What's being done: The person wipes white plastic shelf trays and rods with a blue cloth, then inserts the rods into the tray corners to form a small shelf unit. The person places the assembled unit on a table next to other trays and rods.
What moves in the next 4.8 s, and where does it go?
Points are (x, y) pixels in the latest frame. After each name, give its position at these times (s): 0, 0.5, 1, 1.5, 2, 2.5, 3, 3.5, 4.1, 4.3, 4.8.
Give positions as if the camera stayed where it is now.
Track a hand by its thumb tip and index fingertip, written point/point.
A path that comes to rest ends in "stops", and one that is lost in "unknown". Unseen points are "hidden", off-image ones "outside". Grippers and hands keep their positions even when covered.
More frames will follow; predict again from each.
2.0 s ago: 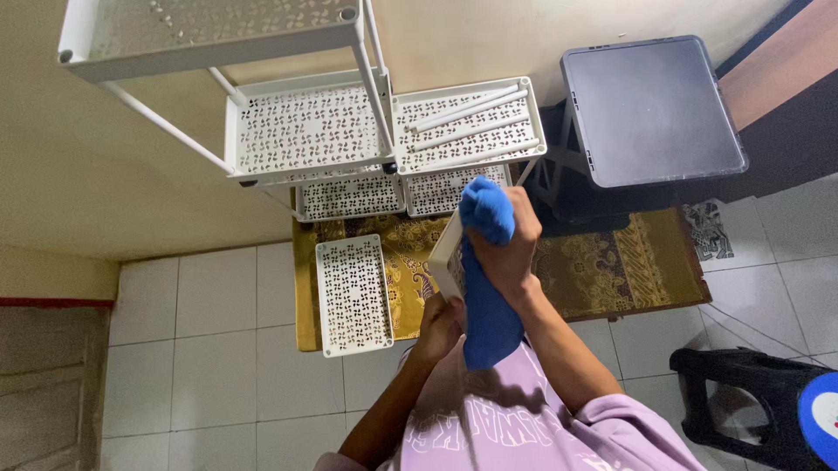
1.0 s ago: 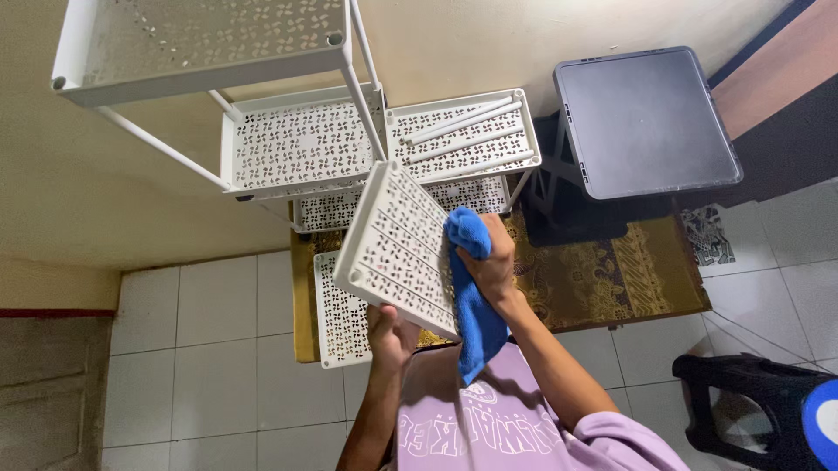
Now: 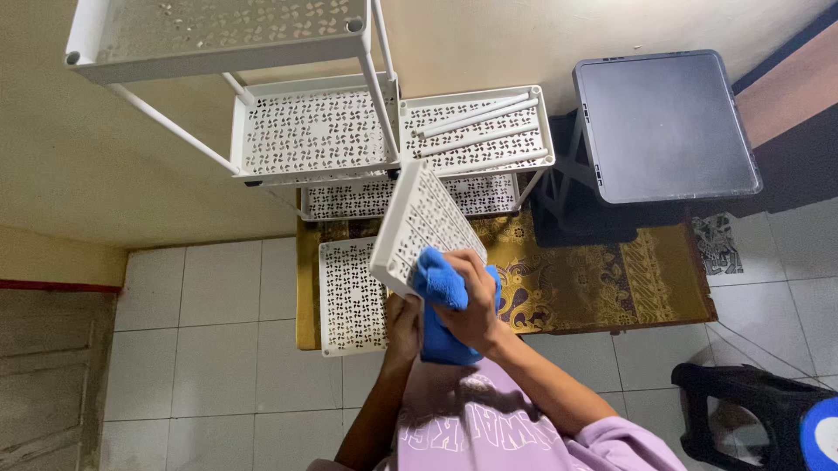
white perforated plastic tray: (427, 233) (439, 232) (426, 264) (400, 257) (431, 285) (418, 255) (447, 279) (445, 282) (486, 292) (457, 295) (464, 270)
blue cloth: (448, 304) (444, 283) (471, 265) (467, 300) (489, 255) (493, 303) (534, 309) (543, 293) (488, 270) (502, 263) (478, 291)
left hand: (409, 293)/(424, 276) (428, 300)/(436, 283) (421, 309)/(433, 307) (374, 308)/(388, 276) (393, 325)/(406, 318) (400, 328)/(404, 303) (483, 342)/(494, 309) (363, 273)/(366, 264) (432, 283)/(432, 262) (409, 284)/(418, 271) (402, 270)/(410, 269)
right hand: (427, 290)/(438, 259) (418, 264)/(436, 233) (454, 209)/(468, 183) (456, 273)/(464, 252) (489, 231)/(494, 212) (494, 280)/(488, 267) (520, 283)/(519, 260) (528, 273)/(535, 253) (452, 284)/(453, 245) (493, 258)/(488, 234) (444, 334)/(446, 301)

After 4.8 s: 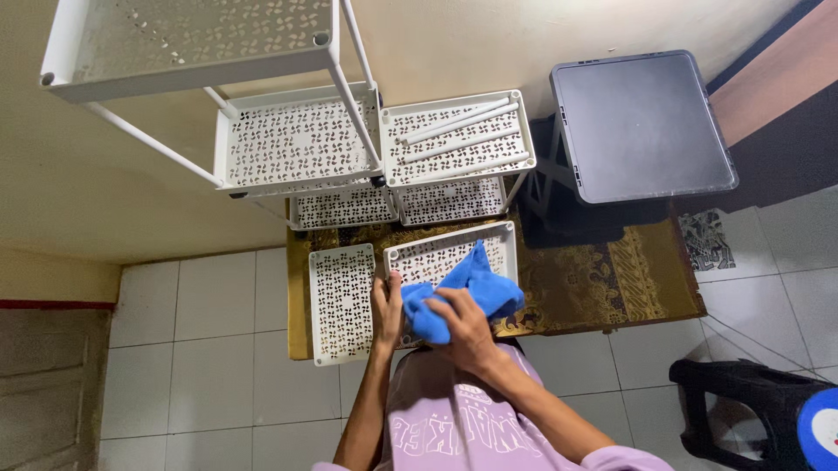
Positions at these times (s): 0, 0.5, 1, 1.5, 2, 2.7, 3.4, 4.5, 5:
white perforated plastic tray: (452, 272) (417, 282) (429, 282) (446, 286) (457, 285) (454, 287) (393, 297) (386, 290) (405, 292)
blue cloth: (463, 293) (507, 274) (553, 280) (573, 282) stops
white plastic rod: (460, 145) (460, 145) (460, 145) (460, 145) (460, 145) (460, 145) (460, 145) (461, 187) (490, 238)
left hand: (390, 274)/(399, 273) (350, 276)/(363, 283) (360, 273)/(369, 270) (390, 267)/(391, 271) (413, 283)/(390, 258) (406, 266)/(392, 244) (341, 257)/(351, 235) (357, 249)/(368, 229) (394, 248)/(404, 226)
right hand: (432, 337)/(433, 304) (520, 281)/(531, 275) (585, 262)/(643, 262) (501, 280)/(499, 273) (511, 280)/(509, 273) (504, 283)/(504, 271) (462, 240)/(464, 246) (421, 186)/(417, 173) (444, 242)/(445, 227)

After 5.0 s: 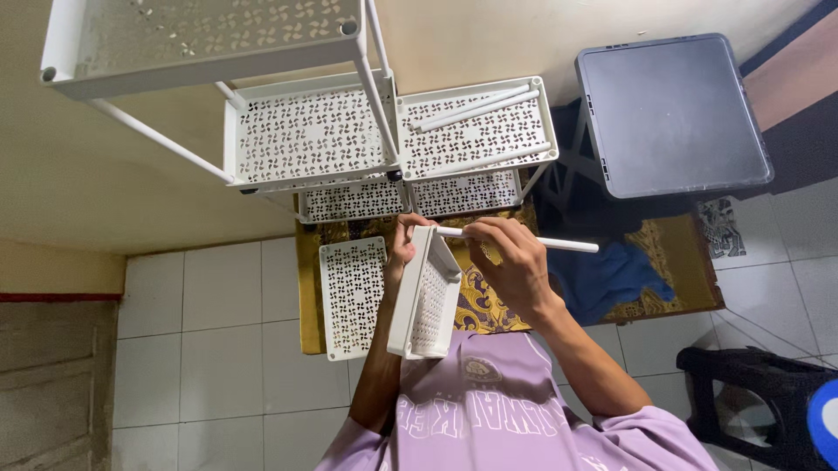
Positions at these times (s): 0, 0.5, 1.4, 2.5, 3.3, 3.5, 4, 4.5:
white perforated plastic tray: (427, 294) (457, 293) (454, 306) (447, 349) (410, 340) (391, 344) (385, 344) (404, 305)
white plastic rod: (516, 239) (577, 260) (558, 264) (549, 291) (480, 271) (456, 261) (447, 265) (467, 234)
white plastic rod: (491, 160) (491, 160) (491, 160) (491, 160) (491, 160) (491, 160) (481, 148) (506, 305)
left hand: (415, 250)/(424, 227) (457, 243)/(470, 226) (454, 257)/(464, 243) (445, 248)/(449, 286) (392, 251)/(402, 288) (357, 256)/(377, 290) (352, 262)/(373, 295) (378, 222)/(395, 259)
right hand: (469, 244)/(470, 230) (512, 253)/(515, 241) (500, 268)/(500, 245) (486, 300)/(481, 277) (501, 247)/(491, 219) (495, 174)/(490, 168) (475, 150)/(473, 142) (472, 302)/(455, 266)

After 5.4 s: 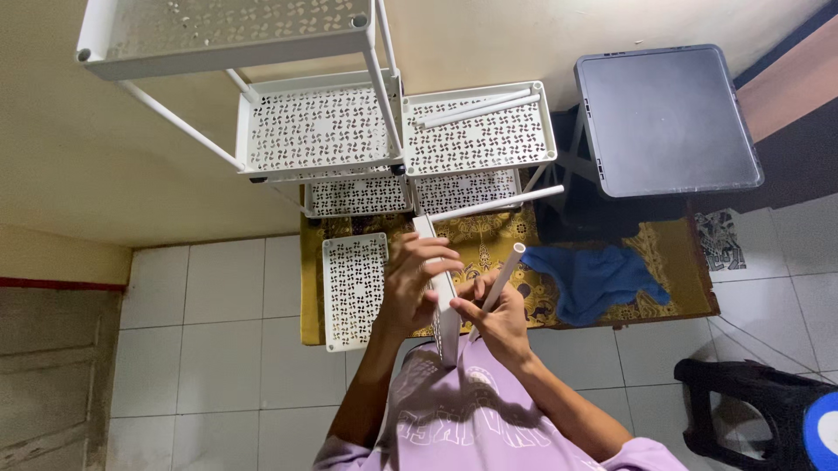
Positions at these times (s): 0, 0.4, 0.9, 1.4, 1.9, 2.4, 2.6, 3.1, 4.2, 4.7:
white perforated plastic tray: (439, 290) (430, 305) (438, 329) (457, 334) (439, 335) (408, 341) (411, 335) (412, 318) (429, 277) (440, 273)
white plastic rod: (498, 203) (488, 197) (528, 233) (569, 270) (529, 258) (497, 265) (498, 260) (496, 264) (482, 237) (503, 257)
white plastic rod: (499, 287) (496, 269) (594, 259) (596, 250) (554, 240) (518, 248) (524, 245) (522, 246) (505, 305) (517, 331)
left hand: (443, 282)/(450, 261) (404, 236)/(429, 247) (434, 195)/(462, 226) (461, 204)/(484, 228) (444, 209)/(450, 228) (431, 216)/(422, 234) (426, 211)/(427, 231) (380, 243)/(411, 251) (391, 199)/(424, 235) (416, 220)/(445, 213)
right hand: (456, 303)/(478, 298) (501, 265)/(482, 264) (552, 267)/(552, 243) (556, 259)/(552, 231) (520, 256)/(513, 227) (484, 254)/(479, 233) (474, 251)/(477, 231) (477, 243)/(477, 229) (444, 327)/(436, 302) (449, 326)/(442, 310)

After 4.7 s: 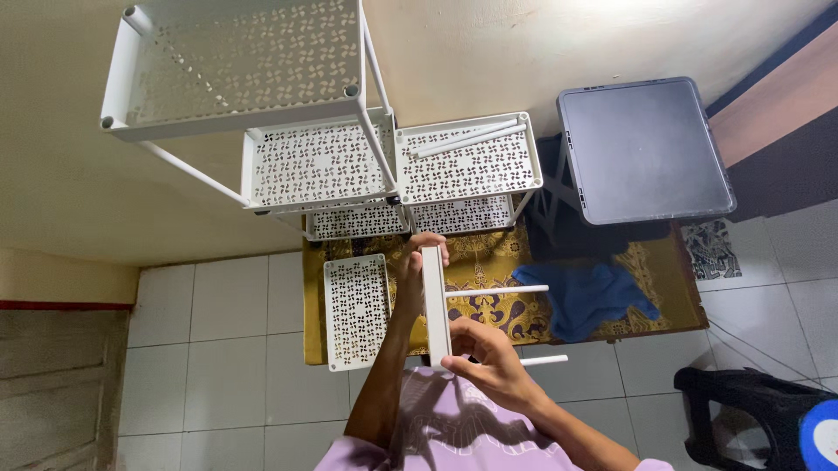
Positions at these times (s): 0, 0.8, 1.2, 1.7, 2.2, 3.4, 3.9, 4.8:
white perforated plastic tray: (436, 306) (404, 337) (386, 326) (422, 309) (435, 314) (441, 342) (444, 350) (418, 307)
white plastic rod: (496, 290) (466, 301) (478, 302) (480, 301) (498, 299) (492, 302) (497, 306) (480, 287)
white plastic rod: (511, 362) (495, 369) (490, 381) (511, 387) (518, 386) (524, 383) (515, 382) (505, 353)
white plastic rod: (471, 141) (469, 137) (473, 145) (506, 253) (533, 264) (541, 291) (545, 294) (487, 236)
left hand: (412, 255)/(440, 245) (354, 274)/(386, 285) (345, 245)/(374, 265) (406, 222)/(425, 234) (433, 228)/(442, 244) (427, 244)/(469, 272) (458, 251)/(484, 286) (381, 223)/(425, 221)
right hand: (445, 360)/(439, 344) (470, 152)/(465, 138) (468, 150)/(462, 137) (491, 256)/(487, 241) (513, 271)/(509, 254) (506, 299)/(505, 280) (514, 307)/(514, 286) (436, 370)/(434, 356)

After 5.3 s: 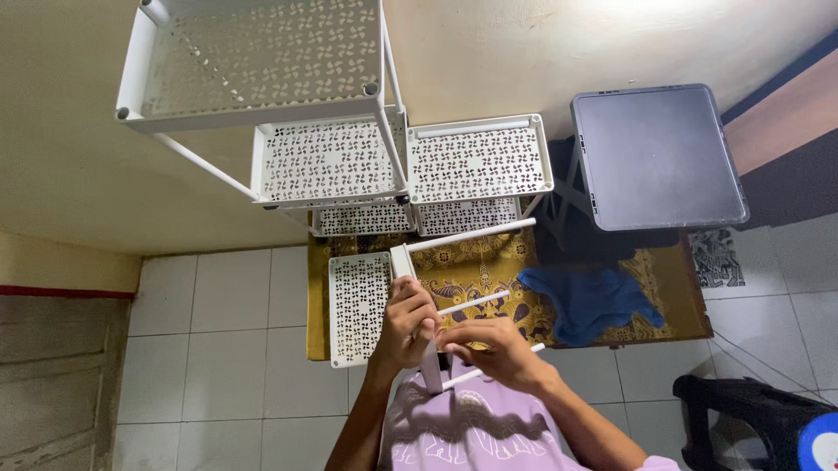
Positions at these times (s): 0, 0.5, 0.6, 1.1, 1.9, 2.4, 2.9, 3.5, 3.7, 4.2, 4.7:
white perforated plastic tray: (416, 318) (393, 330) (392, 330) (393, 331) (425, 314) (437, 318) (443, 317) (445, 317) (441, 316) (434, 320) (408, 309)
white plastic rod: (471, 304) (447, 304) (445, 304) (446, 302) (478, 326) (500, 342) (505, 337) (498, 338) (492, 335) (486, 337) (478, 277)
white plastic rod: (492, 366) (480, 364) (480, 362) (477, 363) (512, 393) (515, 410) (519, 404) (519, 404) (518, 399) (511, 402) (524, 328)
white plastic rod: (471, 234) (434, 242) (431, 241) (438, 241) (498, 213) (527, 232) (536, 232) (535, 234) (528, 229) (510, 227) (428, 191)
white plastic rod: (473, 128) (473, 128) (473, 128) (471, 157) (508, 280) (528, 281) (546, 292) (547, 289) (543, 285) (535, 283) (469, 245)
left hand: (432, 316)/(432, 326) (406, 340)/(405, 350) (405, 340)/(404, 351) (411, 342)/(407, 351) (400, 261)/(425, 254) (424, 253)/(468, 274) (453, 267)/(481, 287) (439, 246)/(484, 267) (434, 264)/(484, 275) (425, 269)/(473, 264) (343, 300)/(397, 284)
right hand: (450, 343)/(444, 338) (486, 151)/(479, 138) (484, 151)/(475, 130) (481, 161)/(477, 149) (498, 288)/(494, 266) (514, 292)/(507, 268) (529, 308)/(516, 275) (493, 295)/(490, 266) (489, 294)/(481, 274) (477, 295)/(475, 274) (494, 446)/(499, 438)

